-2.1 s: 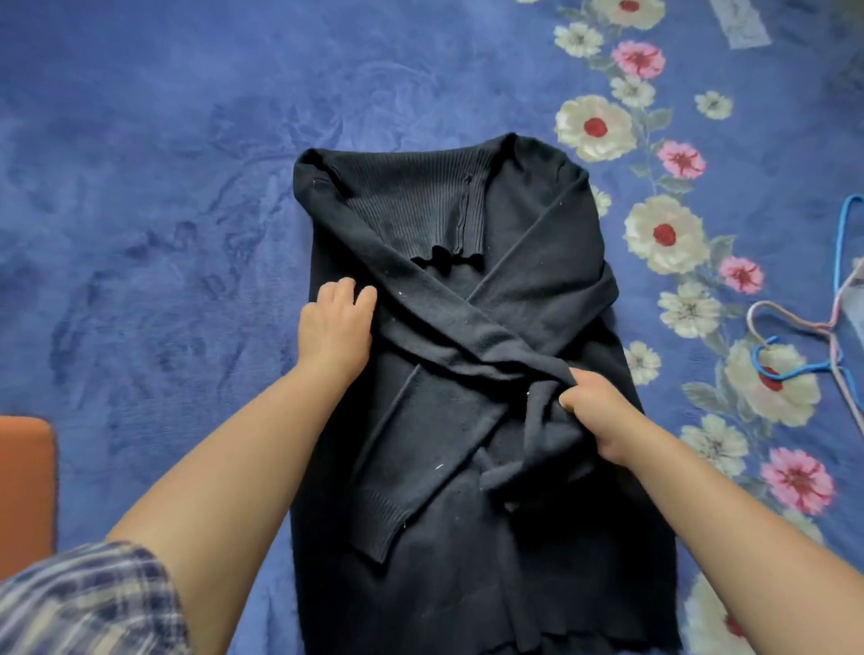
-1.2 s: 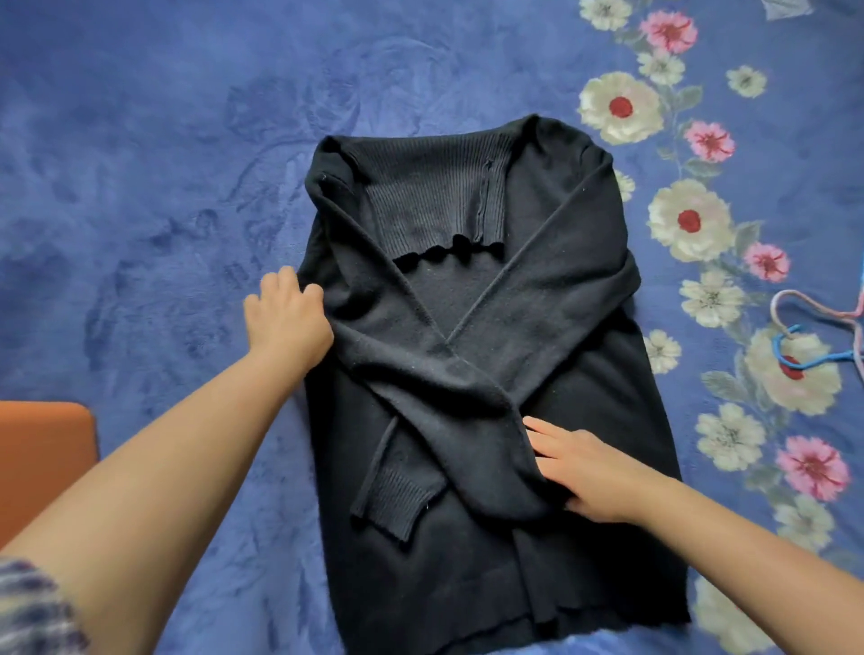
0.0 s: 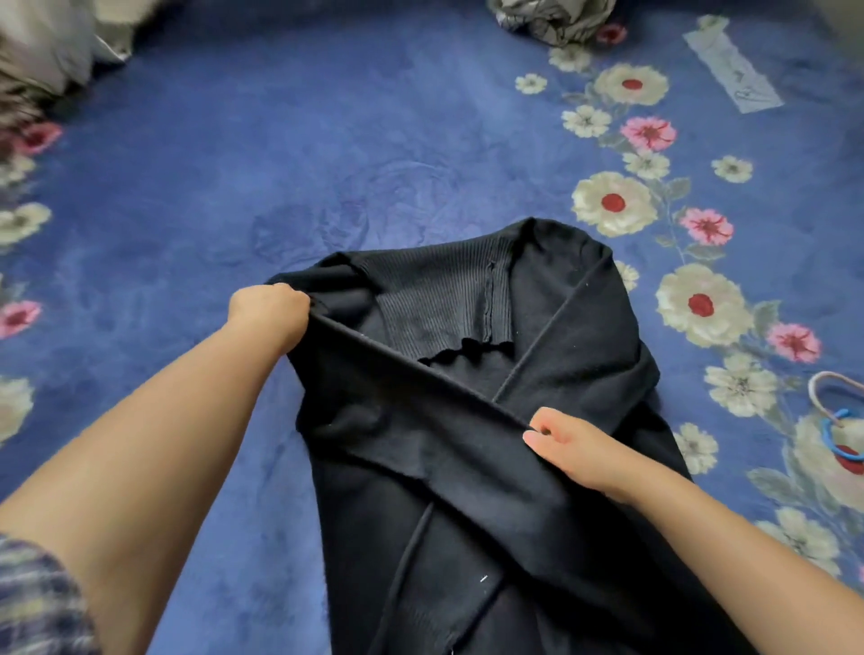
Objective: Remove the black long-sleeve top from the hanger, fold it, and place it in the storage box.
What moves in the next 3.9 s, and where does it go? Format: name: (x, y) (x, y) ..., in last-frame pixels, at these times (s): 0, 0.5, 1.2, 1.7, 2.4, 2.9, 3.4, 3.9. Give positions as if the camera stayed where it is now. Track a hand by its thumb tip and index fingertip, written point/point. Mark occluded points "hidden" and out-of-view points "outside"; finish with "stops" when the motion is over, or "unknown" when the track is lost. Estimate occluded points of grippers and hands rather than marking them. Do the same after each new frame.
black turtleneck sweater: (486, 473) (481, 459) (482, 446) (491, 449) (471, 431) (472, 419) (472, 431) (496, 476)
left hand: (277, 305)/(288, 307) (295, 300)/(310, 294) (295, 299)/(295, 262) (277, 366)/(274, 382) (342, 246)/(313, 234) (350, 243)/(342, 232) (373, 274)/(349, 241) (424, 494)/(387, 445)
right hand: (520, 431)/(540, 444) (473, 402)/(502, 397) (456, 373)/(474, 386) (469, 387)/(473, 389) (506, 243)/(518, 222) (504, 208)/(497, 202) (497, 263)/(511, 233) (585, 487)/(596, 443)

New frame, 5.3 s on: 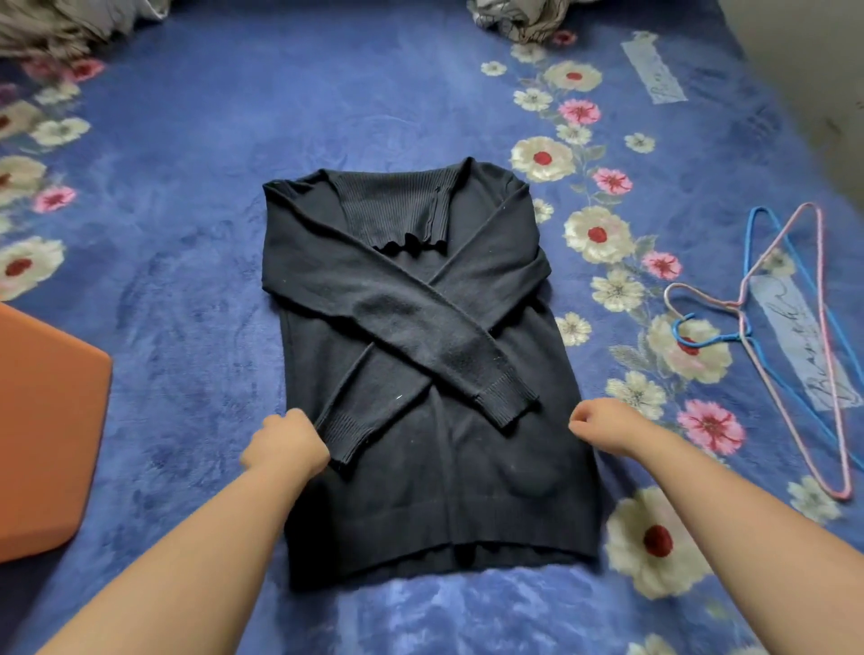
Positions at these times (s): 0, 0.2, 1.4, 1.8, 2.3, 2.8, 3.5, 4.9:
black turtleneck sweater: (425, 351) (425, 351) (461, 301) (449, 322) (448, 345) (429, 349) (432, 354) (433, 360)
left hand: (303, 445)/(292, 429) (379, 359)/(366, 348) (514, 162)/(512, 180) (532, 190)/(520, 201) (515, 212)/(499, 195) (488, 238)/(482, 235) (482, 249)/(464, 231) (299, 485)/(310, 474)
right hand: (576, 422)/(569, 423) (569, 338)/(562, 341) (591, 265)/(597, 273) (545, 286)/(542, 272) (592, 293)/(586, 287) (541, 294)/(556, 298) (564, 283)/(566, 278) (581, 458)/(579, 482)

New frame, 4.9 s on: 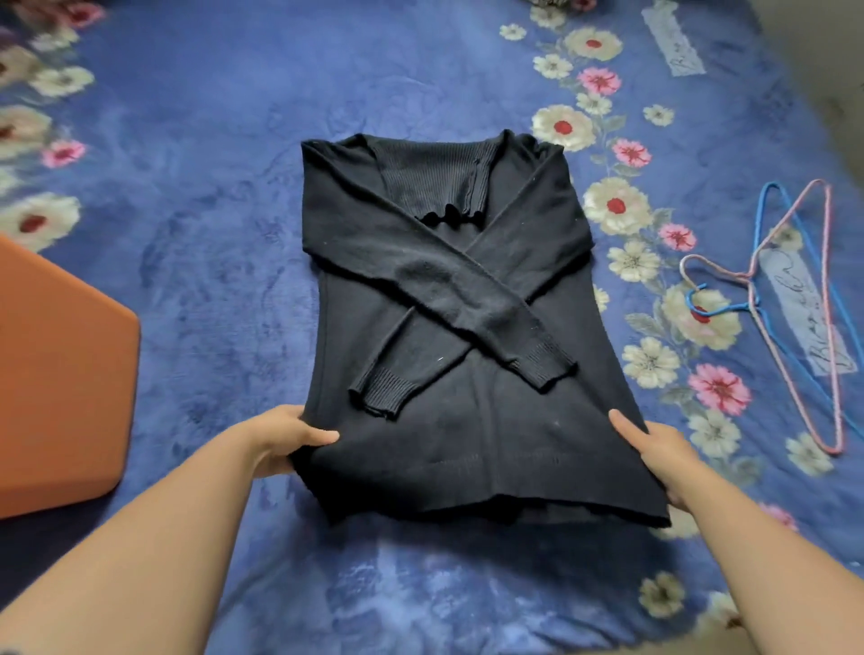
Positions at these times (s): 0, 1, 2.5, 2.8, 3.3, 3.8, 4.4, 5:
black turtleneck sweater: (459, 324) (456, 208) (443, 219) (449, 195) (368, 159) (379, 210) (390, 229) (496, 241)
left hand: (336, 440)/(345, 430) (306, 119)/(334, 127) (458, 232)/(440, 198) (460, 226)/(455, 199) (264, 185)/(293, 198) (360, 245)/(317, 223) (382, 276)/(378, 273) (437, 193)/(410, 232)
right hand: (604, 415)/(600, 438) (613, 122)/(586, 122) (552, 226)/(561, 237) (534, 163)/(531, 175) (335, 170)/(331, 163) (375, 247)/(408, 222) (445, 261)/(462, 258) (546, 226)/(541, 254)

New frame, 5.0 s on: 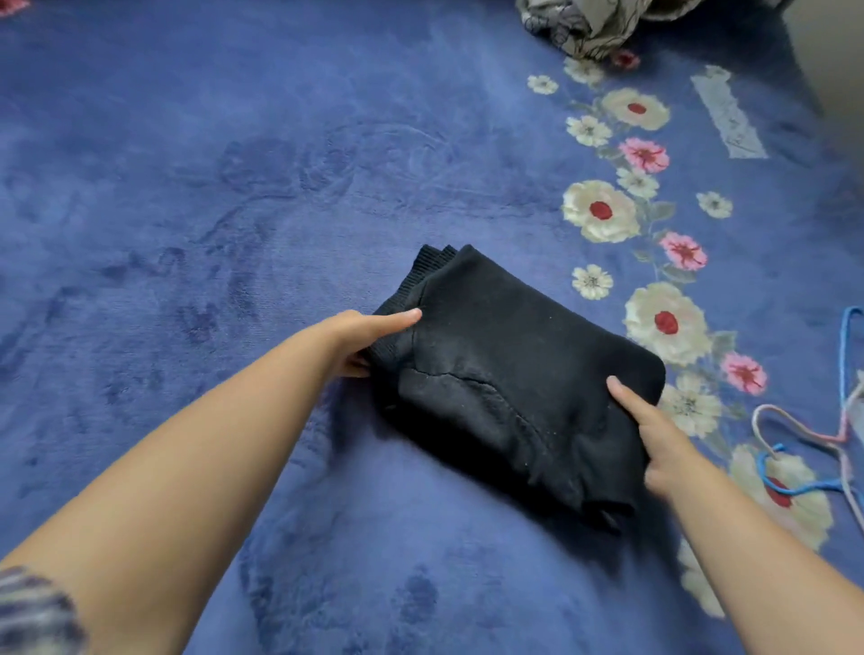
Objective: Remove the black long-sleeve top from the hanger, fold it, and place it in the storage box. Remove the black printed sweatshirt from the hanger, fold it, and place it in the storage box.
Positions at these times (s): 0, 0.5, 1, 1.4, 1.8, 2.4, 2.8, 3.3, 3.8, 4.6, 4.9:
black turtleneck sweater: (513, 378) (518, 390) (504, 356) hidden hidden outside outside outside outside outside outside
left hand: (436, 312)/(395, 334) (449, 363)/(456, 346) unknown
right hand: (593, 382)/(572, 395) (598, 407)/(590, 393) (799, 312)/(742, 244) unknown

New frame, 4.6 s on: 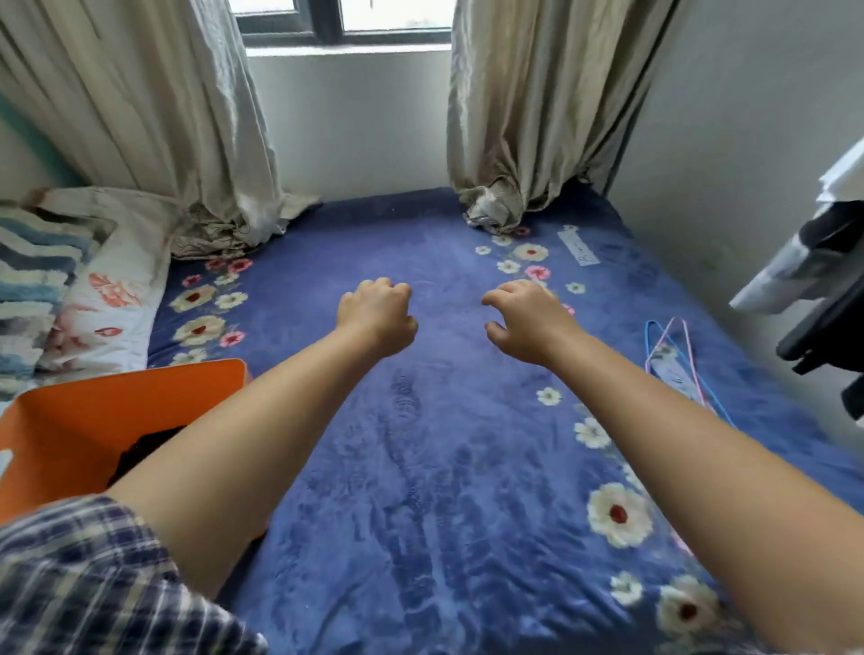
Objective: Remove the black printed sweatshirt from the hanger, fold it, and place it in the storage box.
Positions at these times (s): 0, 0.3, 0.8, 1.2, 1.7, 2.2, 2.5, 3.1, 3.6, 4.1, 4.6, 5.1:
black printed sweatshirt: hidden hidden hidden outside outside outside outside hidden outside outside (825, 339) (789, 360)
plain black T-shirt: hidden hidden outside outside outside outside outside outside outside (662, 420) (510, 381) (484, 375)
green hanger: hidden hidden hidden hidden hidden outside outside outside outside (727, 181) (533, 188) (491, 154)
light teal hanger: hidden hidden hidden hidden hidden hidden hidden hidden outside outside (856, 105) (824, 145)
left hand: (407, 308)/(400, 290) (643, 256)/(628, 237) outside outside outside outside outside outside outside outside (634, 162)/(610, 197) (553, 144)/(553, 164)
right hand: (488, 313)/(484, 292) (747, 266)/(732, 244) outside outside unknown

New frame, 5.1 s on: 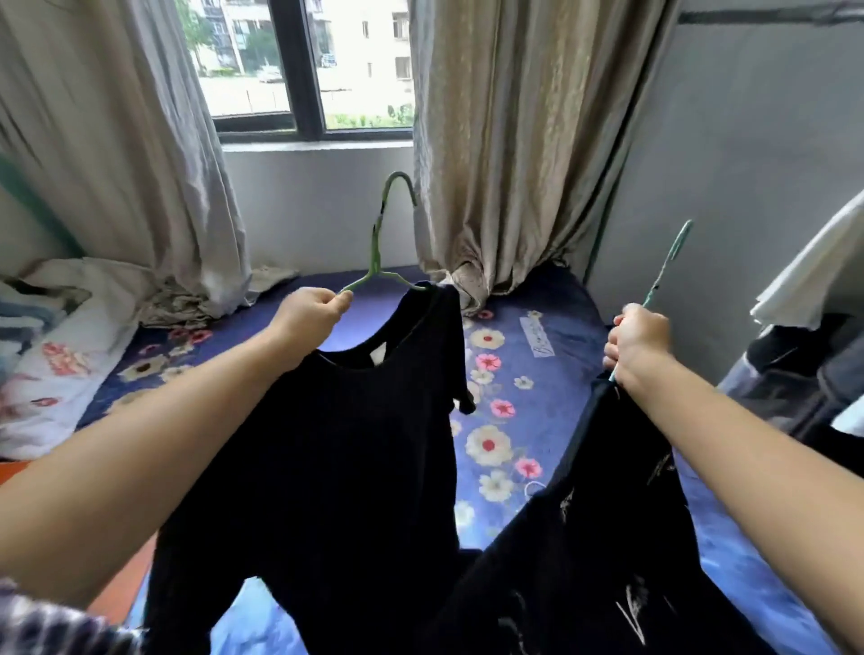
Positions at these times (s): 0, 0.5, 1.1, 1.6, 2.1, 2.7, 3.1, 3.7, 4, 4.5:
black printed sweatshirt: (607, 554) (657, 505) (538, 490) (510, 453) (510, 440) (457, 494) (447, 523) (447, 532) (426, 541) (267, 461)
plain black T-shirt: (344, 500) (540, 337) (526, 396) (526, 396) (526, 396) (526, 396) (526, 396) (526, 396) (526, 396) hidden
green hanger: (375, 267) (509, 131) (448, 395) (448, 395) (448, 395) (448, 395) (448, 395) (448, 395) (448, 395) hidden
light teal hanger: (648, 303) (730, 254) (616, 285) (595, 234) (656, 217) (657, 282) (677, 428) (552, 521) (530, 516) (530, 516)
left hand: (348, 291)/(333, 316) (484, 158)/(477, 189) (481, 330)/(479, 350) (418, 296)/(413, 315) (418, 243)/(376, 290) (438, 264)/(437, 300) (418, 438)/(407, 393) (372, 447)/(376, 450) (331, 401)/(318, 422) (160, 364)/(170, 277)
right hand: (620, 321)/(627, 320) (695, 285)/(696, 279) (603, 282)/(581, 290) (562, 235)/(573, 268) (657, 178)/(645, 227) (707, 233)/(676, 253) (665, 402)/(657, 406) (549, 498)/(557, 496) (413, 610)/(422, 512) (427, 263)/(422, 272)

